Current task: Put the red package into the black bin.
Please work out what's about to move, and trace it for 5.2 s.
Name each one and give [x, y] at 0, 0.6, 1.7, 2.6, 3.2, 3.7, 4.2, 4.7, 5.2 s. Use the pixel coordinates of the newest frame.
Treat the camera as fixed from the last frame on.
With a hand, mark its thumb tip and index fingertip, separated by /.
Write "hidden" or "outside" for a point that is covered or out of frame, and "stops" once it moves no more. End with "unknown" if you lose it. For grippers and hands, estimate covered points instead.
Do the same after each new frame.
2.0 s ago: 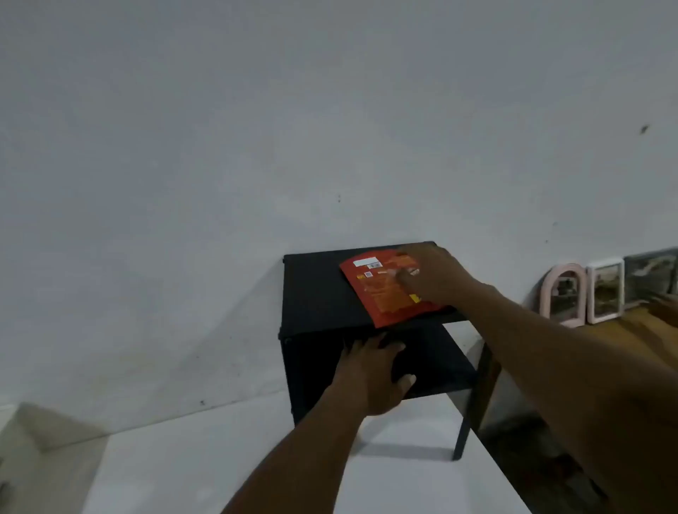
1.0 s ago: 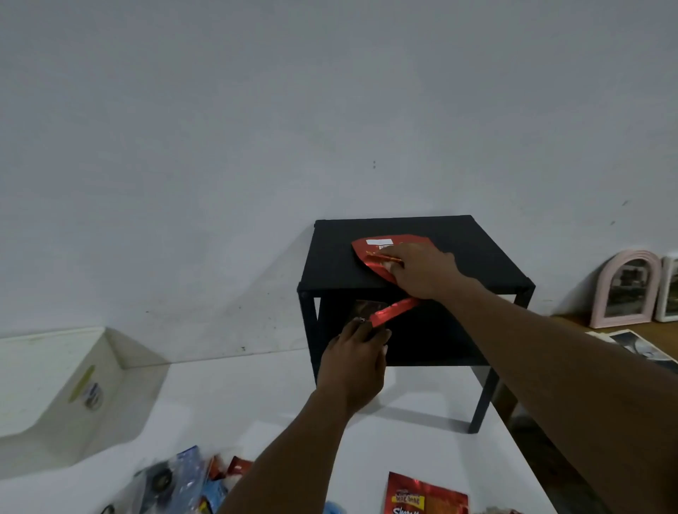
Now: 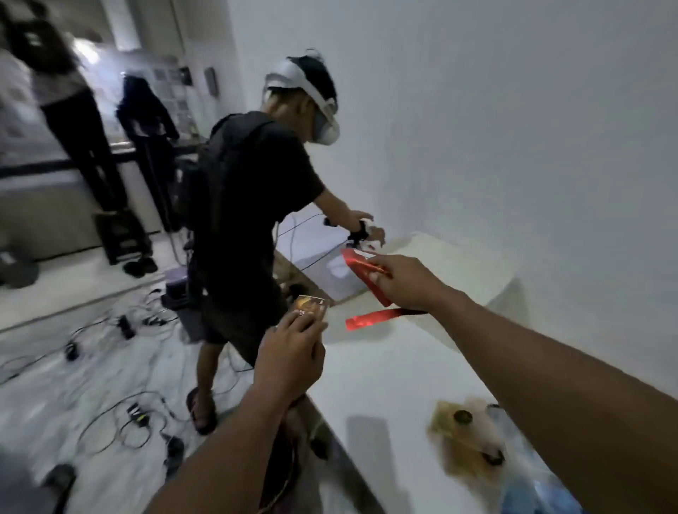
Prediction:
red snack pouch with white label: [368, 279] [222, 435] [229, 426] hidden hidden hidden hidden hidden hidden
small brown snack package: [308, 309] [190, 448] hidden hidden hidden hidden hidden hidden hidden
red snack pouch with yellow logo: outside outside outside outside outside outside outside [291, 382] [179, 478]
red Astor box: hidden hidden hidden hidden hidden hidden outside [348, 366] [212, 415]
left hand: [315, 341]/[324, 329] [202, 457]/[205, 446] [267, 422]/[271, 423] outside outside outside outside [292, 382]/[294, 354] [184, 473]/[182, 447]
right hand: [364, 266]/[357, 259] [212, 419]/[217, 439] [286, 430]/[286, 441] outside outside outside outside [348, 394]/[366, 362] [218, 459]/[232, 444]

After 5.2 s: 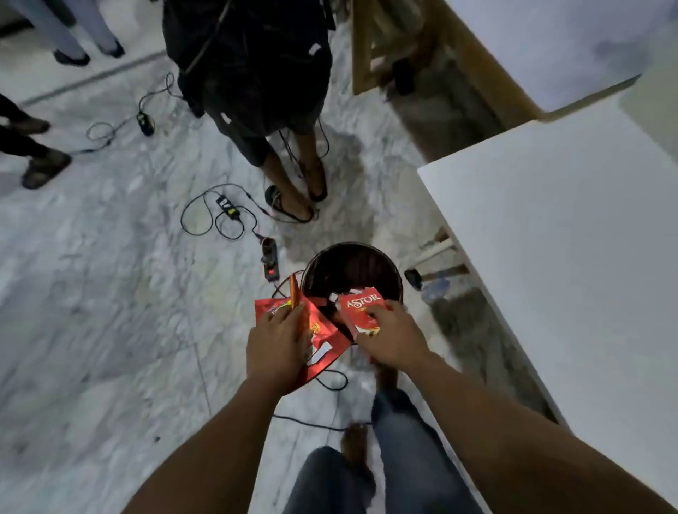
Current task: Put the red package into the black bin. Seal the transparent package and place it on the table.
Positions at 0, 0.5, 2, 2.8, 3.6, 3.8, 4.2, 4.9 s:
red snack pouch with yellow logo: [304, 337] [337, 292] hidden hidden hidden hidden hidden hidden
red Astor box: [363, 313] [368, 280] hidden hidden hidden hidden hidden hidden
left hand: [313, 341]/[304, 308] [339, 296]/[341, 279] outside outside outside outside outside outside
right hand: [354, 336]/[364, 311] [364, 291]/[369, 285] outside outside outside outside outside outside

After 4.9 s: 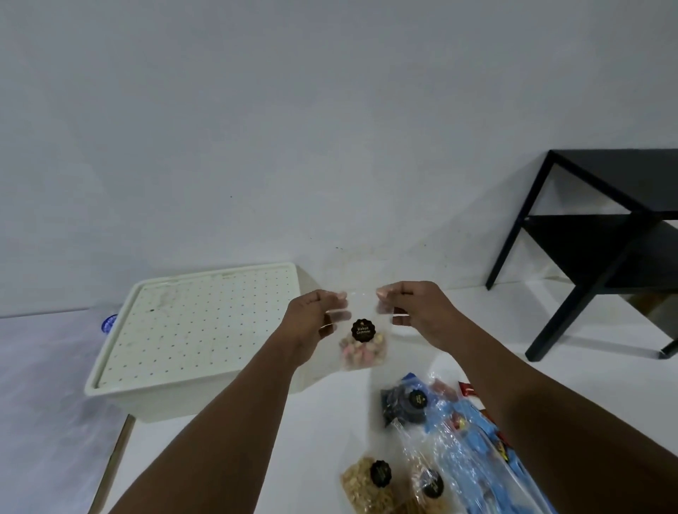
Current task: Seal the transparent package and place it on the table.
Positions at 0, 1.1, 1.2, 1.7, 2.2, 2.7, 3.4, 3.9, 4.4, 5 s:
clear bag of pink candies: [363, 334] [354, 327] [349, 326] [360, 325] [353, 332] [365, 339] [367, 339] [371, 341] [377, 322] [369, 330]
left hand: [346, 298]/[341, 301] [342, 290]/[337, 299] [337, 291]/[331, 300] [337, 288]/[336, 293] [343, 291]/[340, 299] [356, 298]/[353, 309] [360, 302]/[362, 317] [366, 303]/[374, 318] [377, 299]/[370, 313] [367, 300]/[366, 308]
right hand: [380, 293]/[379, 297] [363, 285]/[364, 288] [370, 285]/[369, 289] [384, 281]/[379, 285] [356, 288]/[360, 294] [372, 296]/[375, 301] [367, 294]/[369, 296] [372, 294]/[367, 285] [392, 296]/[384, 284] [382, 299]/[385, 300]

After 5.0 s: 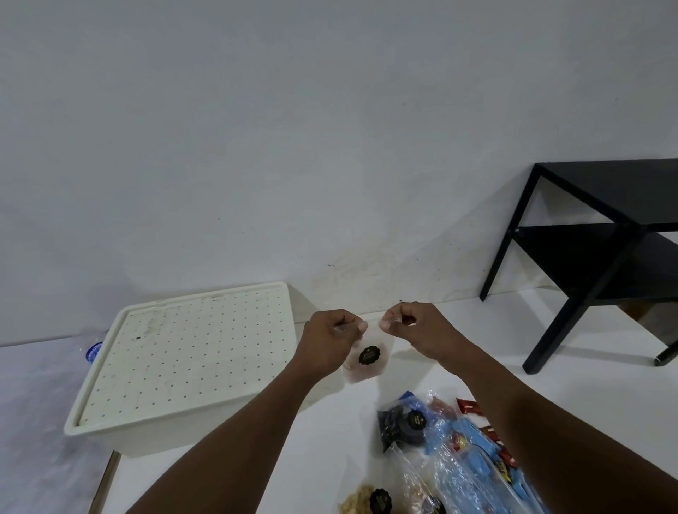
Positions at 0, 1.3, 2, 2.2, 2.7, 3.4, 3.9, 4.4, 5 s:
clear bag of pink candies: [368, 354] [356, 359] [354, 357] [360, 360] [360, 363] [385, 366] [382, 364] [385, 349] [412, 325]
left hand: [364, 322]/[363, 331] [352, 316]/[353, 323] [357, 317]/[354, 324] [360, 322]/[354, 327] [366, 323]/[360, 330] [375, 327]/[377, 339] [370, 325]/[376, 341] [354, 338]/[358, 327] [389, 299]/[402, 291]
right hand: [380, 321]/[383, 322] [360, 317]/[367, 326] [373, 314]/[372, 323] [371, 313]/[377, 322] [378, 317]/[374, 322] [387, 317]/[380, 322] [386, 324]/[376, 313] [403, 311]/[402, 306] [421, 306]/[419, 297]

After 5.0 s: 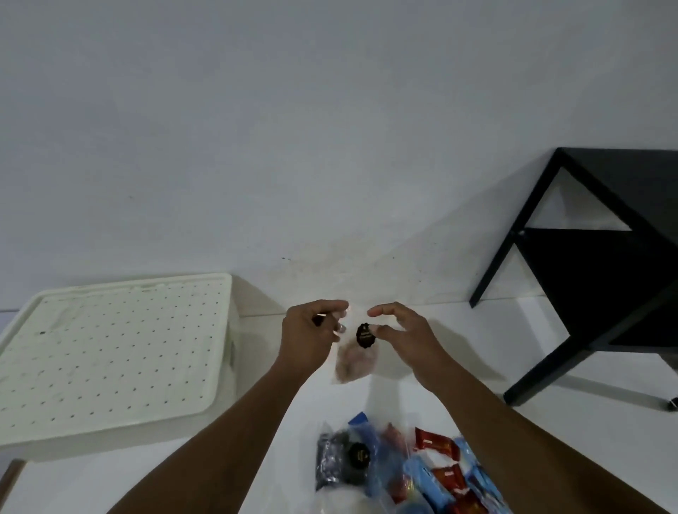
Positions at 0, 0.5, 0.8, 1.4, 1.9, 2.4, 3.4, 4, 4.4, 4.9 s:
clear bag of pink candies: [358, 348] [363, 311] [361, 304] [360, 308] [360, 308] [360, 308] hidden hidden hidden hidden
clear bag of brown snack sticks: outside outside outside outside outside outside [241, 451] [236, 473] [244, 478] [240, 452]
left hand: [330, 315]/[346, 307] [350, 294]/[350, 286] [350, 310]/[340, 295] [358, 498]/[362, 479] outside/[365, 482] [347, 466]/[336, 463] [253, 363]/[248, 372] [246, 373]/[222, 385] [249, 371]/[249, 371] [253, 363]/[252, 361]
right hand: [369, 328]/[368, 316] [375, 298]/[369, 290] [379, 298]/[375, 287] [392, 464]/[386, 472] outside [387, 498]/[378, 489] [280, 375]/[288, 375] [286, 365]/[289, 369] [286, 364]/[292, 368] [301, 354]/[297, 360]

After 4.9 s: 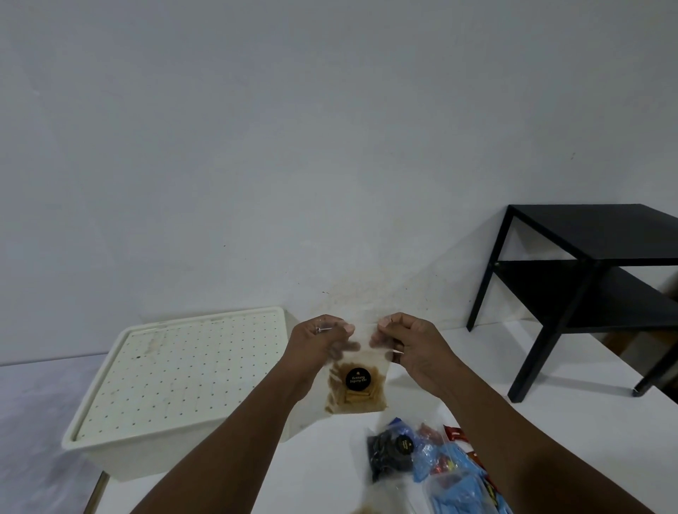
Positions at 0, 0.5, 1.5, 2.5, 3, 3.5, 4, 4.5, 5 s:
clear bag of brown snack sticks: [357, 378] [355, 376] [354, 365] [351, 375] [353, 375] [358, 380] [358, 391] [364, 389] [366, 384]
left hand: [354, 328]/[350, 330] [355, 325]/[349, 332] [336, 317]/[335, 323] [347, 328]/[343, 334] [345, 329]/[342, 337] [356, 338]/[344, 345] [359, 343]/[350, 349] [364, 336]/[354, 348] [372, 339]/[367, 346]
right hand: [380, 324]/[377, 328] [369, 318]/[366, 328] [359, 313]/[361, 320] [365, 316]/[366, 326] [367, 321]/[375, 332] [366, 327]/[365, 334] [367, 330]/[365, 340] [368, 326]/[372, 334] [373, 320]/[369, 331]

